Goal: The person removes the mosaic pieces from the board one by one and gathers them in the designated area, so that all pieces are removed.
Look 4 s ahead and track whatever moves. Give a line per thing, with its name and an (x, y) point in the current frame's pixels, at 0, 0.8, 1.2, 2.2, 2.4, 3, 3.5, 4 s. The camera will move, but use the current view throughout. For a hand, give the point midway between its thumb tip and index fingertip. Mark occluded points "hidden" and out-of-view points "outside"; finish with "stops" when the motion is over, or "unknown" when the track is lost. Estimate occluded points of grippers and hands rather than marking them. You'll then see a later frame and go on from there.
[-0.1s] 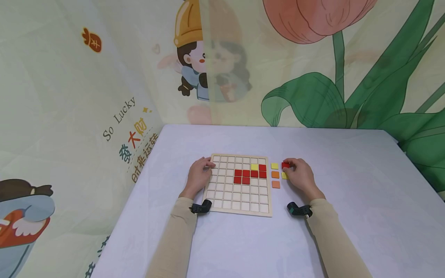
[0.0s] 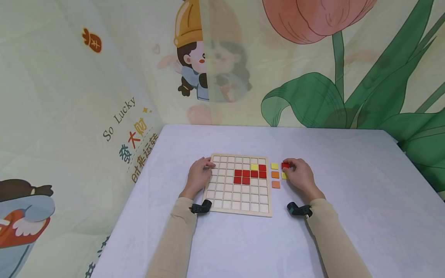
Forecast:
right hand: (284, 165) (285, 166) (284, 166) (265, 174) stops

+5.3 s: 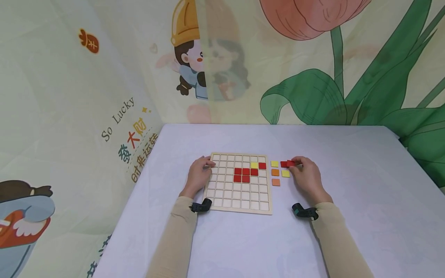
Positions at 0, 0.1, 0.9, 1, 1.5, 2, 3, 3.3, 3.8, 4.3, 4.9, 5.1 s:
red square mosaic tile: (262, 165) (262, 165) (262, 165) (262, 165) (262, 165) (262, 165) (262, 165) (260, 166) (259, 165) (259, 165) (272, 163) (276, 166)
right hand: (291, 164) (292, 164) (296, 165) (296, 165) (295, 164) (282, 164) (259, 166) (259, 166) (258, 166) (258, 165) (270, 164) (275, 166)

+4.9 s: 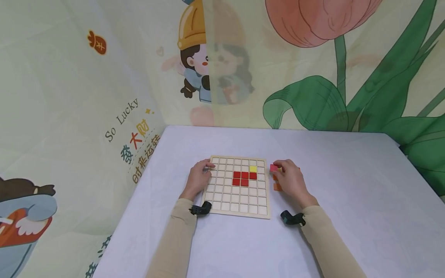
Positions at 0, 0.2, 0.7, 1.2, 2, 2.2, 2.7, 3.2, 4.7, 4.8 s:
red square mosaic tile: (274, 168) (278, 170) (291, 173) (299, 175) (298, 179) stops
right hand: (272, 168) (277, 170) (291, 173) (299, 175) (299, 179) (299, 179) (298, 176) (276, 177) (243, 183) (243, 183)

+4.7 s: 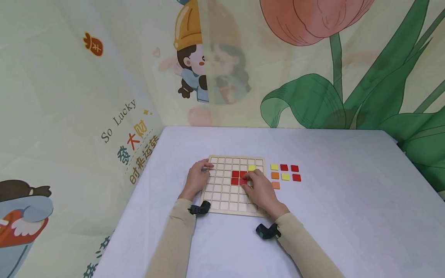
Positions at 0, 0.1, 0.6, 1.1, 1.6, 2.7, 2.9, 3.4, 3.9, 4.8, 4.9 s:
red square mosaic tile: (243, 181) (243, 181) (243, 181) (250, 179) (272, 179) (287, 187) (287, 189) (286, 194) stops
right hand: (241, 183) (241, 182) (242, 182) (248, 180) (269, 179) (287, 188) (286, 190) (285, 191) (274, 190) (246, 185) (246, 184)

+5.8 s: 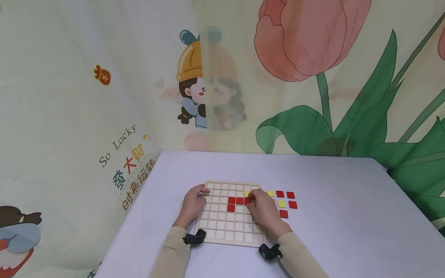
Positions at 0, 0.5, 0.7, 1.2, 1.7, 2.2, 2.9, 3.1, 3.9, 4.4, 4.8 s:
red square mosaic tile: (248, 201) (248, 201) (250, 201) (262, 202) (280, 206) (292, 209) (295, 214) stops
right hand: (245, 203) (246, 202) (247, 200) (260, 203) (279, 207) (290, 211) (296, 216) (296, 216) (295, 215) (284, 212) (270, 212)

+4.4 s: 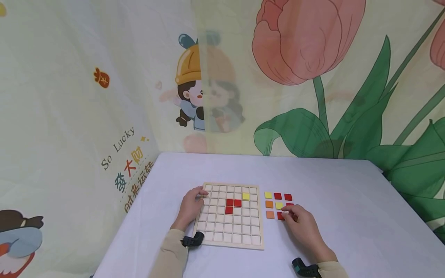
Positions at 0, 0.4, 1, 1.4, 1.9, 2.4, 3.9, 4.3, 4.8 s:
yellow square mosaic tile: (246, 196) (246, 196) (246, 196) (246, 196) (246, 196) (246, 196) (283, 195) (291, 195) (297, 197)
right hand: (282, 213) (268, 213) (253, 202) (249, 197) (244, 197) (244, 197) (283, 195) (291, 195) (297, 197)

